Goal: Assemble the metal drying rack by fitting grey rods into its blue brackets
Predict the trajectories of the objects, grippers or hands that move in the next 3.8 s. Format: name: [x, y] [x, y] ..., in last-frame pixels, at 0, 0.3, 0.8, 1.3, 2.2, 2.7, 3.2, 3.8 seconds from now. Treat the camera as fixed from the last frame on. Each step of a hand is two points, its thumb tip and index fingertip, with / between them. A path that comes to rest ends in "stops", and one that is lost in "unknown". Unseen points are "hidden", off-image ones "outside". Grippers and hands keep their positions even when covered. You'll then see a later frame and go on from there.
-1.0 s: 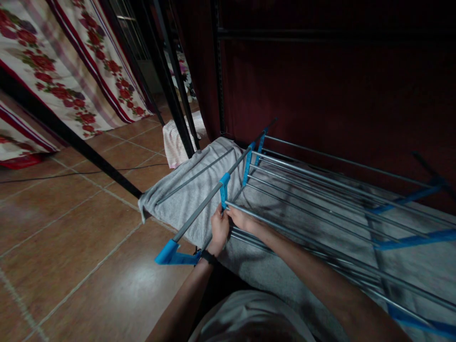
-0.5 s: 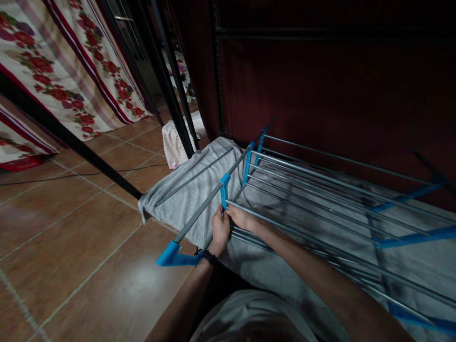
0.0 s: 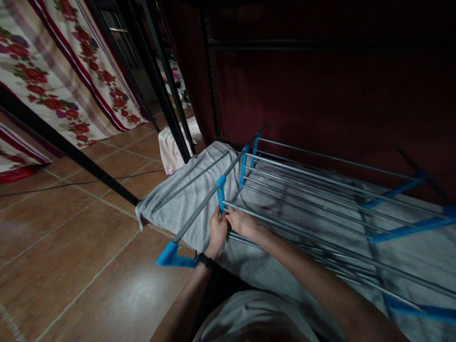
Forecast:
left hand: [225, 214]/[227, 206] [225, 211]/[219, 198] [224, 202]/[226, 196] [224, 202]/[224, 196] [228, 203]/[227, 197] [232, 204]/[232, 198] unknown
right hand: [228, 217]/[227, 210] [234, 234]/[223, 221] [248, 215]/[241, 208] [247, 215]/[241, 209] [246, 213]/[242, 209] [349, 280]/[339, 270] [415, 307]/[420, 293] [412, 306]/[415, 295]

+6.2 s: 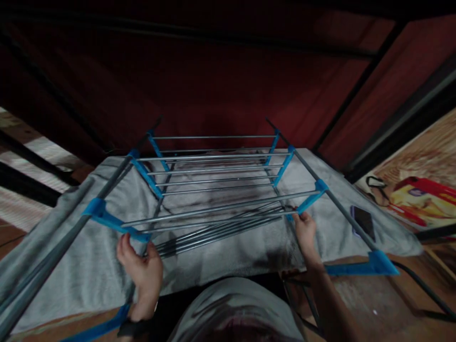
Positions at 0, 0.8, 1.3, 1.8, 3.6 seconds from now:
left hand: [157, 241]/[135, 230] [278, 208]/[287, 196] [310, 194]/[312, 195] [316, 195]/[311, 196] [296, 212]/[302, 208]
right hand: [294, 214]/[292, 214] [308, 205]/[316, 194] unknown

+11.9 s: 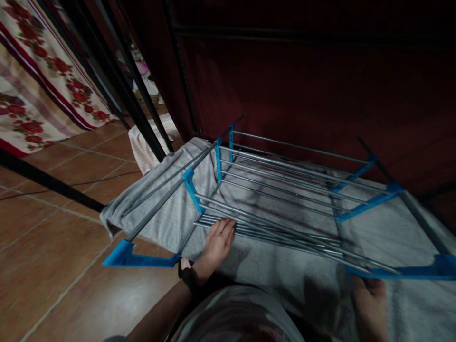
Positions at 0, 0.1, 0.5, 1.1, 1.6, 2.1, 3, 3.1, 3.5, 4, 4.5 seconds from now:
left hand: [232, 232]/[236, 222] [221, 226]/[226, 219] [196, 199]/[191, 192] [196, 189]/[198, 190] [196, 187]/[198, 187] [195, 188]/[198, 191] [198, 188]/[201, 190] [198, 188]/[201, 190] [198, 190]/[200, 188] [207, 219]/[198, 207] [224, 237]/[231, 230]

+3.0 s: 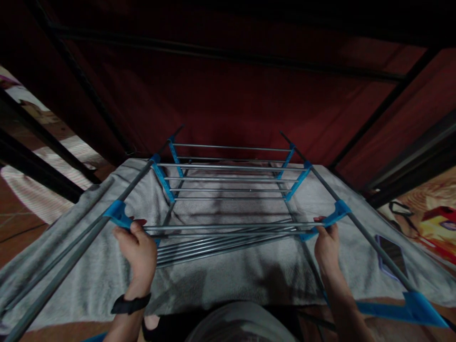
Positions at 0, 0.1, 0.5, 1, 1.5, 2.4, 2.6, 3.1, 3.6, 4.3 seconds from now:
left hand: [135, 225]/[142, 226] [135, 225]/[142, 226] [136, 227]/[140, 223] [160, 257]/[145, 247] [189, 266]/[195, 254] [198, 267]/[205, 261] [199, 264]/[206, 262] [196, 271]/[209, 258] [211, 265]/[222, 256] [215, 262]/[219, 258]

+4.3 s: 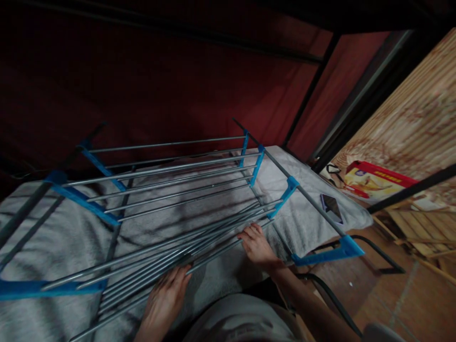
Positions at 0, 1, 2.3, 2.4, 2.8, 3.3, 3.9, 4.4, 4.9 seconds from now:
metal drying rack with blue brackets: [194, 199] [194, 199] [194, 199] [194, 199] [195, 199] [195, 199] [192, 200] [169, 208] [169, 208]
grey metal rod: [207, 260] [217, 254] [201, 244] [199, 241] [191, 230] [190, 223] [186, 225] [197, 221] [191, 221]
left hand: [187, 276]/[192, 269] [176, 303]/[191, 280] [184, 254]/[189, 240] [181, 252]/[189, 238] [189, 238]/[199, 224] [182, 232]/[199, 218] [182, 232]/[199, 218] [192, 229]/[200, 216] [183, 232]/[184, 218]
right hand: [244, 240]/[237, 240] [257, 224]/[244, 221] [278, 214]/[276, 202] [284, 214]/[288, 201] [288, 198]/[292, 184] [288, 199]/[287, 188] [288, 200]/[287, 187] [258, 237]/[256, 220] [210, 221]/[195, 214]

